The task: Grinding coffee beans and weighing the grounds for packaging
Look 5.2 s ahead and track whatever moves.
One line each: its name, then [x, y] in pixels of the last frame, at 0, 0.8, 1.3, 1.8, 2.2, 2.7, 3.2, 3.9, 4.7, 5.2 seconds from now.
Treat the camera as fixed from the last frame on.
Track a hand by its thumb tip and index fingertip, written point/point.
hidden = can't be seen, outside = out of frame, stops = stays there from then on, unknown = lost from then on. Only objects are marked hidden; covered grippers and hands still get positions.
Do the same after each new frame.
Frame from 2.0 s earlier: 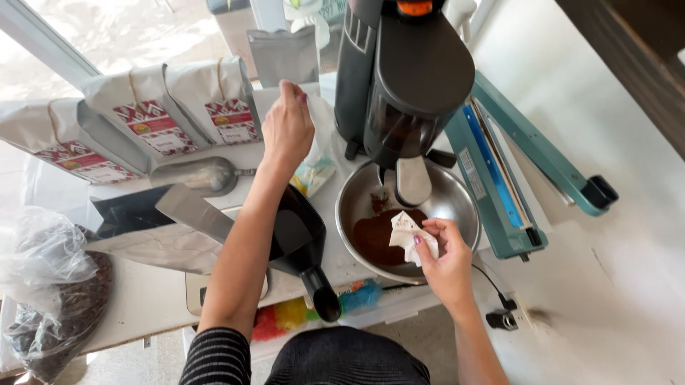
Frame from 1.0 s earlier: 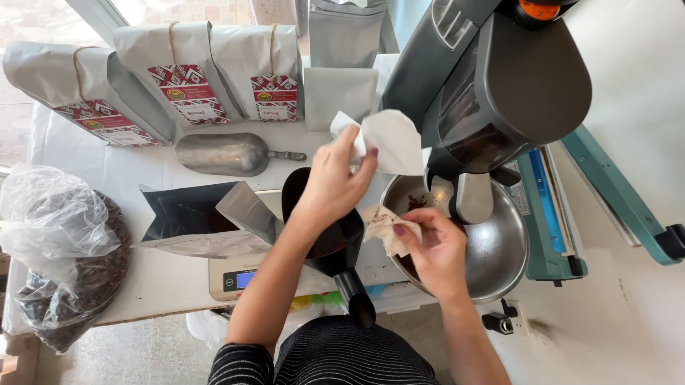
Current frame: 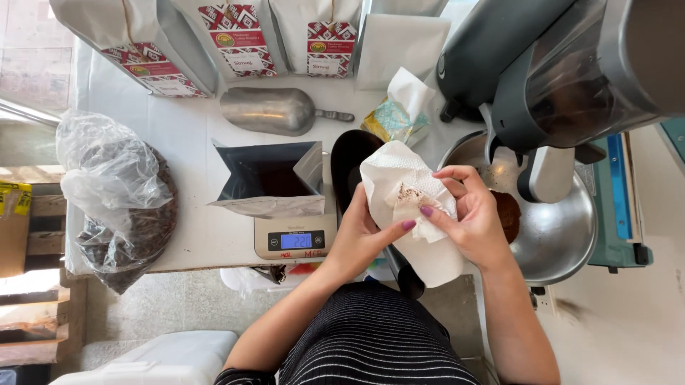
crumpled coffee-stained tissue: [415, 206] [359, 268] [351, 285] [382, 203] hidden hidden hidden hidden hidden hidden
white paper napkin: [410, 209] [357, 260] [351, 280] [381, 197] hidden hidden hidden hidden hidden hidden
black plastic funnel scoop: [351, 171] [376, 186] [406, 186] [457, 200] [415, 216] [401, 212] [411, 203] [390, 220] [379, 197] [369, 194]
left hand: [410, 221]/[394, 181] [355, 271]/[353, 241] [343, 285]/[346, 255] [369, 215]/[361, 173] [379, 210]/[377, 186] [360, 247]/[368, 236] [374, 251]/[371, 249] [362, 269]/[349, 229] [362, 215]/[351, 202] [358, 210]/[338, 196]
right hand: [418, 212]/[434, 176] [386, 253]/[414, 215] [412, 273]/[442, 219] [462, 305]/[496, 253] [443, 317]/[473, 260] [435, 306]/[460, 251] [439, 297]/[465, 242] [427, 314]/[449, 259] [548, 293]/[550, 273] [560, 273]/[560, 262]

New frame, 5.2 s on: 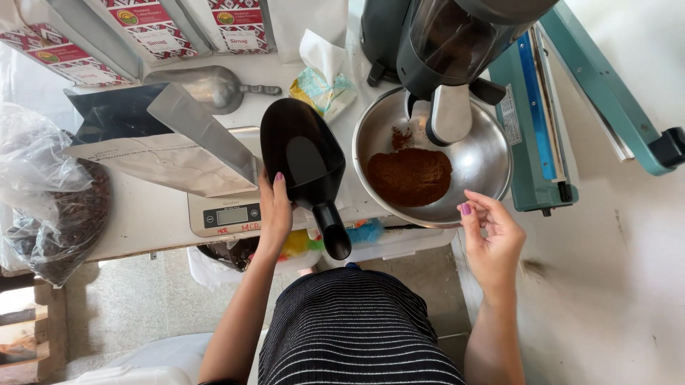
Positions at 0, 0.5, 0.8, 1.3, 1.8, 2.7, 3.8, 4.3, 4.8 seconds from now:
stainless steel bowl: [432, 156] [432, 156] [432, 156] [442, 154] [442, 141] [436, 145] [439, 147] stops
black grinder dosing lever: [488, 91] [488, 91] [488, 91] [501, 65] [488, 87] hidden [511, 53] [494, 72] [485, 91]
left hand: [278, 171]/[265, 164] [314, 191]/[275, 162] [406, 225]/[404, 189] [422, 225]/[416, 210] [403, 196]/[401, 196] [399, 200]/[390, 192] [397, 199]/[388, 189] [397, 196]/[391, 187] [405, 200]/[392, 184]
right hand: [467, 206]/[466, 195] [483, 177]/[484, 169] [463, 179]/[462, 167] [500, 68]/[492, 67] [494, 83]/[486, 83] [499, 40]/[485, 44] [497, 49]/[489, 53] [503, 66]/[492, 66] [495, 93]/[488, 82]

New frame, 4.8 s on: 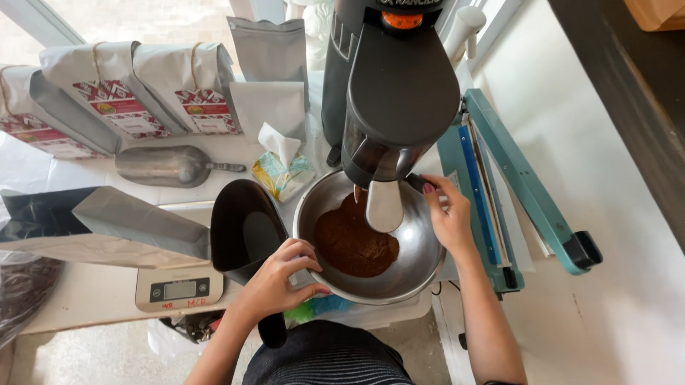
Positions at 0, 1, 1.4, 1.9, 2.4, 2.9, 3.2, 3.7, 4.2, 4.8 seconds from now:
black plastic funnel scoop: [248, 235] [248, 235] [248, 235] [248, 235] [248, 235] [248, 235] [248, 235] [252, 236] [256, 228] [244, 311]
stainless steel bowl: [368, 236] [380, 230] [376, 231] [378, 231] [378, 232] [377, 246] [377, 278] [376, 307] [374, 321] [367, 274]
left hand: [331, 291]/[321, 272] [311, 237]/[311, 219] [329, 180]/[350, 176] [345, 203]/[352, 181] [370, 226]/[370, 201] [332, 261]/[329, 242] [295, 285]/[278, 275] [264, 303]/[245, 297] [241, 316]/[224, 302] [140, 358]/[155, 332]
right hand: [428, 186]/[422, 175] [420, 269]/[422, 255] [419, 272]/[422, 259] [420, 276]/[424, 261] [420, 276]/[422, 262] [419, 295]/[425, 277] [423, 337]/[430, 319] [419, 379]/[431, 356] outside/[432, 362] [408, 378]/[440, 333]

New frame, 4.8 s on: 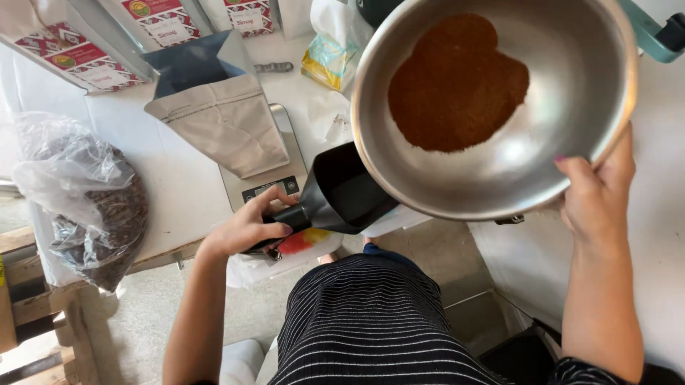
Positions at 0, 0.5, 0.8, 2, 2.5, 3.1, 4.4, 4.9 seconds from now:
black plastic funnel scoop: [345, 192] [354, 206] [356, 214] [365, 213] [368, 211] [374, 204] [434, 259] [436, 227]
stainless steel bowl: [492, 94] [411, 115] [400, 137] [406, 180] [402, 224] [450, 190] [477, 109] [475, 92]
left hand: [289, 229]/[290, 209] [279, 227]/[285, 210] [276, 229]/[285, 211] [278, 228]/[288, 210] [280, 228]/[289, 210] [288, 229]/[293, 212] [360, 315]/[362, 285] [377, 305]/[375, 268]
right hand: [563, 160]/[595, 106] [528, 125]/[548, 134] [527, 134]/[535, 116] [544, 150]/[567, 117] [558, 178]/[581, 147] [556, 180]/[570, 203] [519, 120]/[519, 96] [506, 99]/[512, 90]

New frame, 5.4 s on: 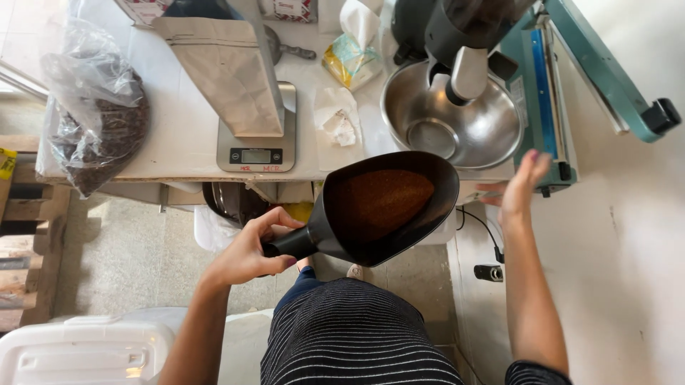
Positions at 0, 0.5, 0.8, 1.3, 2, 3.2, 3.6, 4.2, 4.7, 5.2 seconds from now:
black plastic funnel scoop: [377, 209] [339, 171] [336, 159] [334, 121] [339, 88] [517, 169] [503, 177] [492, 180] [483, 176] [474, 202]
open silver foil coffee bag: [228, 64] [228, 64] [228, 64] [228, 64] [238, 62] [372, 220] [378, 224] [376, 225] [381, 219] [373, 225]
left hand: [291, 261]/[299, 233] [288, 248]/[275, 219] [294, 243]/[270, 220] [206, 104]/[197, 69] [210, 55]/[210, 45] [353, 235]/[362, 236] [361, 240]/[368, 236] [363, 243]/[372, 236] [365, 241]/[377, 235] [363, 244]/[372, 240]
right hand: [537, 153]/[550, 154] [346, 230]/[339, 231] [302, 209]/[303, 206] [286, 177]/[291, 186] [294, 150]/[309, 159] [407, 204]/[413, 214] [404, 207]/[413, 231] [398, 212]/[411, 234] [404, 208]/[414, 228] [405, 220]/[414, 239]

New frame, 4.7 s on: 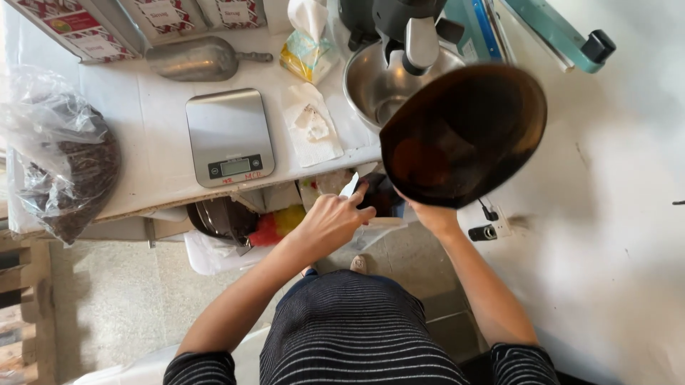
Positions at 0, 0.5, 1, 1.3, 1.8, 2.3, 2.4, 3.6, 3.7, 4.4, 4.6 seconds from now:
black plastic funnel scoop: [458, 137] [456, 163] [464, 166] [458, 166] [447, 126] [351, 100] [324, 114] [292, 118] [291, 117] [282, 104] [281, 100]
open silver foil coffee bag: [372, 200] [367, 207] [370, 214] [365, 213] [347, 209] [313, 224] [305, 232] [287, 238] [281, 235] [250, 213] [248, 210]
left hand: [363, 223]/[373, 215] [362, 226]/[369, 221] [360, 229]/[365, 224] [356, 228]/[359, 223] [330, 226]/[340, 223] [295, 241]/[306, 237] [289, 248]/[299, 245] [271, 259]/[277, 258] [262, 257]/[268, 259] [227, 229]/[236, 238] [226, 226]/[234, 236]
right hand: [392, 183]/[406, 200] [396, 195]/[408, 211] [393, 202]/[403, 218] [388, 198]/[397, 214] [367, 181]/[377, 197] [321, 177]/[332, 173] [309, 185]/[319, 181] [293, 167]/[302, 176] [294, 160]/[303, 172] [283, 134]/[296, 150] [284, 131]/[297, 149]

